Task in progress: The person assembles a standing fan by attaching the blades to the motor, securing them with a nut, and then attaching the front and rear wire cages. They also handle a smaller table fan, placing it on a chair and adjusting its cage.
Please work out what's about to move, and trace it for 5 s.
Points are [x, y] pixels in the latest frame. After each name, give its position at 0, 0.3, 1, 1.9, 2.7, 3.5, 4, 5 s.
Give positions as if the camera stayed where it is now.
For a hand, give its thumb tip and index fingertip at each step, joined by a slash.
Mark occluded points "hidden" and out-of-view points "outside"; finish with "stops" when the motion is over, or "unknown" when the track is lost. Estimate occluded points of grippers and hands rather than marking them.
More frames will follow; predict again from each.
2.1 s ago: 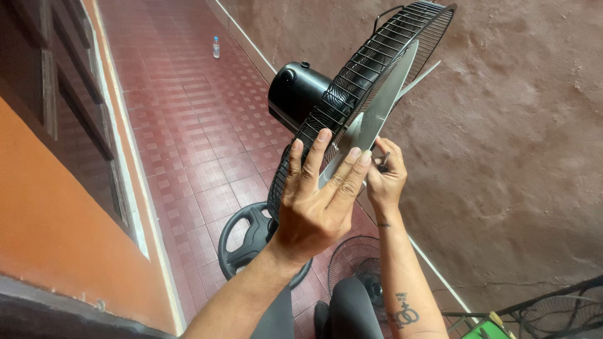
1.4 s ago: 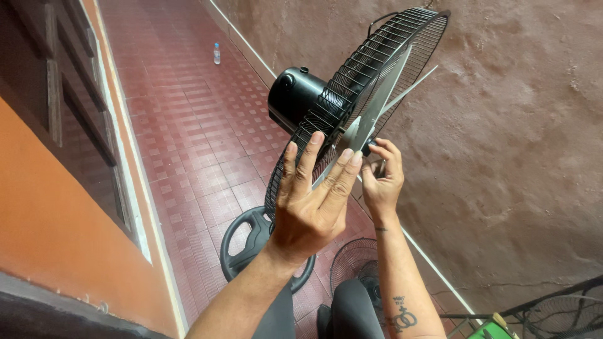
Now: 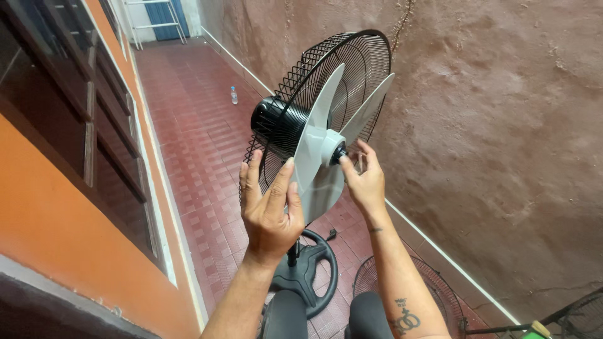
black standing fan with grey blades: [313, 143] [320, 148] [325, 148] [317, 146] [314, 144] stops
black-handled screwdriver: [361, 163] [356, 168] [357, 165] [352, 161] [353, 167] stops
left hand: [292, 182]/[290, 158] [289, 184]/[288, 162] [287, 184]/[287, 164] [343, 170]/[344, 140] [328, 161]/[330, 133] stops
right hand: [343, 159]/[358, 142] [339, 169]/[353, 147] [342, 163]/[346, 151] [341, 156]/[342, 160] [338, 159]/[338, 164] [332, 168]/[342, 156] [337, 167]/[350, 150] [334, 167]/[340, 154]

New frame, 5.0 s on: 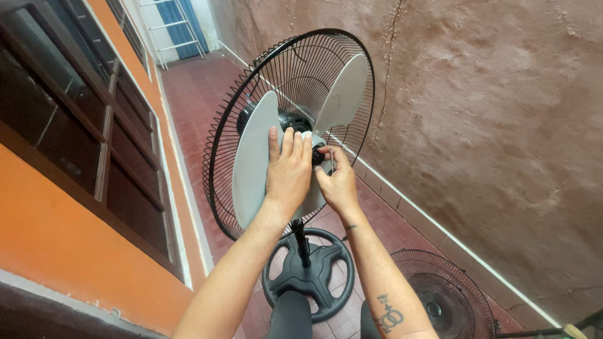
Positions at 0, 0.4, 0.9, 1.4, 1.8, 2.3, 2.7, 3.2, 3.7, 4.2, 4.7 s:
black standing fan with grey blades: [290, 145] [291, 146] [292, 146] [293, 144] [295, 146] [297, 145] [300, 143] [302, 146] [300, 148] [336, 257] [336, 257]
black-handled screwdriver: [333, 163] [331, 167] [338, 163] [335, 160] [327, 161] [327, 161] [328, 160] [375, 196] [428, 236] [489, 281] outside
left hand: [304, 162]/[305, 133] [305, 160]/[305, 133] [305, 160]/[304, 133] [305, 160]/[305, 132] [306, 160]/[304, 133] [304, 161]/[305, 133] [305, 164]/[307, 132] [304, 166]/[308, 132] [311, 176]/[314, 141] [434, 286]/[451, 249] outside/[521, 307]
right hand: [317, 164]/[323, 150] [316, 166]/[321, 150] [319, 161]/[330, 148] [319, 153]/[323, 154] [313, 160]/[325, 152] [321, 149]/[316, 174] [318, 152]/[320, 166] [311, 162]/[330, 161] [361, 173]/[359, 181] [483, 275]/[472, 269] outside

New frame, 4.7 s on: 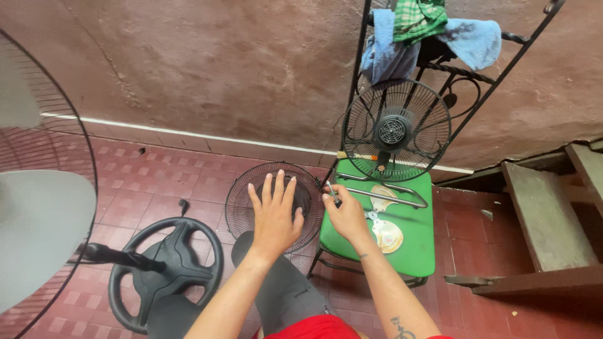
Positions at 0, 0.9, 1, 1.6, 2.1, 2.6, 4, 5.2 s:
black-handled screwdriver: [335, 198] [394, 226] [400, 227] [406, 233] [436, 266] [451, 213] [437, 156] [431, 161]
small stained metal fan blade: [379, 218] [379, 218] [379, 218] [372, 209] [381, 238] [393, 186] [395, 135] [398, 132]
left hand: [299, 212]/[292, 179] [347, 217]/[343, 195] [353, 219]/[350, 198] [372, 224]/[371, 205] [371, 226]/[365, 207] [383, 181]/[381, 173] [396, 128]/[393, 123] [397, 130]/[396, 121]
right hand: [326, 198]/[329, 190] [389, 227]/[393, 225] [394, 228]/[399, 226] [396, 228]/[404, 226] [422, 257]/[417, 254] [434, 210]/[436, 205] [426, 153]/[430, 150] [424, 154]/[439, 146]

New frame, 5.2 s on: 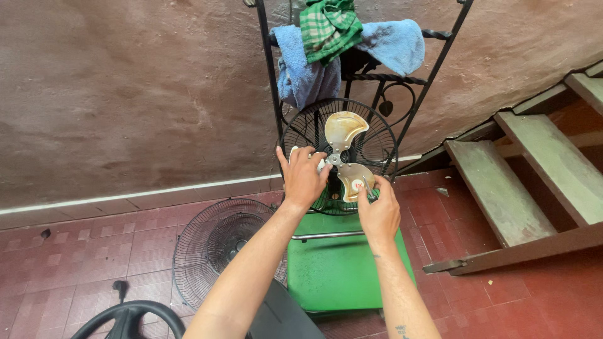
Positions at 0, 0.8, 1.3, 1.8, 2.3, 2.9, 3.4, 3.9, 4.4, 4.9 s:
black-handled screwdriver: [371, 194] [333, 206] [235, 245] [133, 315] outside outside outside outside outside outside
small stained metal fan blade: [334, 159] [273, 245] stops
left hand: [328, 166]/[324, 156] [279, 218]/[265, 196] [159, 277]/[136, 259] outside outside outside outside outside outside outside
right hand: [362, 188]/[375, 176] [326, 206]/[338, 189] [230, 246]/[230, 238] [123, 320]/[123, 310] outside outside outside outside outside outside

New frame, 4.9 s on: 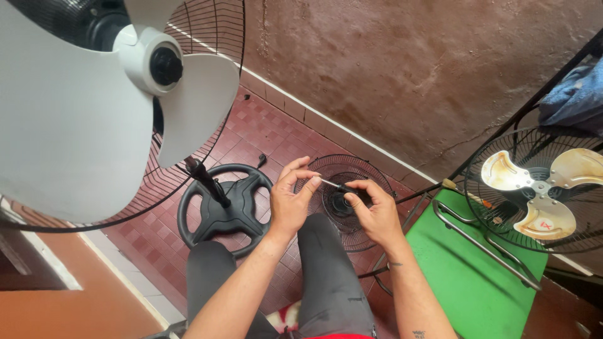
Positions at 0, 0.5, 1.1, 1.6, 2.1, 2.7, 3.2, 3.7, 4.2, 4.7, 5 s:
black standing fan with grey blades: [137, 99] [137, 99] [137, 99] [137, 99] [137, 99] [129, 93] [144, 77] [175, 59] stops
black-handled screwdriver: [347, 189] [339, 190] [331, 191] [351, 177] [386, 182] [373, 174] [369, 172] [372, 173] [348, 184] [329, 192] [326, 203]
left hand: [318, 180]/[316, 175] [316, 180]/[314, 177] [325, 187]/[327, 183] [264, 160]/[277, 160] [244, 178]/[231, 172] [152, 185]/[143, 179] [148, 150]/[141, 143] [170, 144]/[161, 138] [267, 171]/[263, 162] [293, 179]/[291, 164] [298, 199]/[285, 181]
right hand: [347, 195]/[349, 185] [348, 196]/[347, 189] [341, 200]/[337, 194] [353, 191]/[354, 170] [379, 184]/[382, 183] [364, 171]/[369, 183] [361, 170]/[364, 182] [365, 172]/[368, 184] [344, 184]/[346, 186] [328, 196]/[334, 191] [326, 208]/[332, 200]

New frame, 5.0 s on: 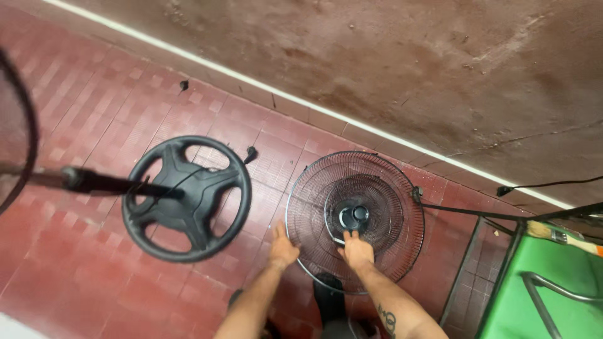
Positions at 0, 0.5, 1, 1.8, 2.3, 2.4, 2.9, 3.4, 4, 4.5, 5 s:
black-handled screwdriver: [340, 242] [339, 238] [439, 295] outside outside outside outside outside outside hidden hidden
large silver-rimmed fan grille: [355, 219] [350, 220] [306, 205] [333, 157] [355, 173] [353, 172] [350, 175] [365, 167] [435, 160] [388, 250] [310, 199]
small black fan grille: [363, 212] [357, 207] [378, 212] outside outside outside outside outside outside hidden hidden
left hand: [299, 246]/[276, 220] [295, 245]/[297, 240] [247, 255]/[252, 252] [275, 294]/[273, 284] [289, 312]/[285, 300] [289, 310]/[286, 299] [294, 310]/[291, 302] [292, 324]/[282, 290] outside/[292, 314] outside/[196, 324] [93, 322]/[121, 288]
right hand: [341, 251]/[348, 235] [347, 241]/[347, 238] [428, 291]/[431, 281] outside outside outside outside outside unknown

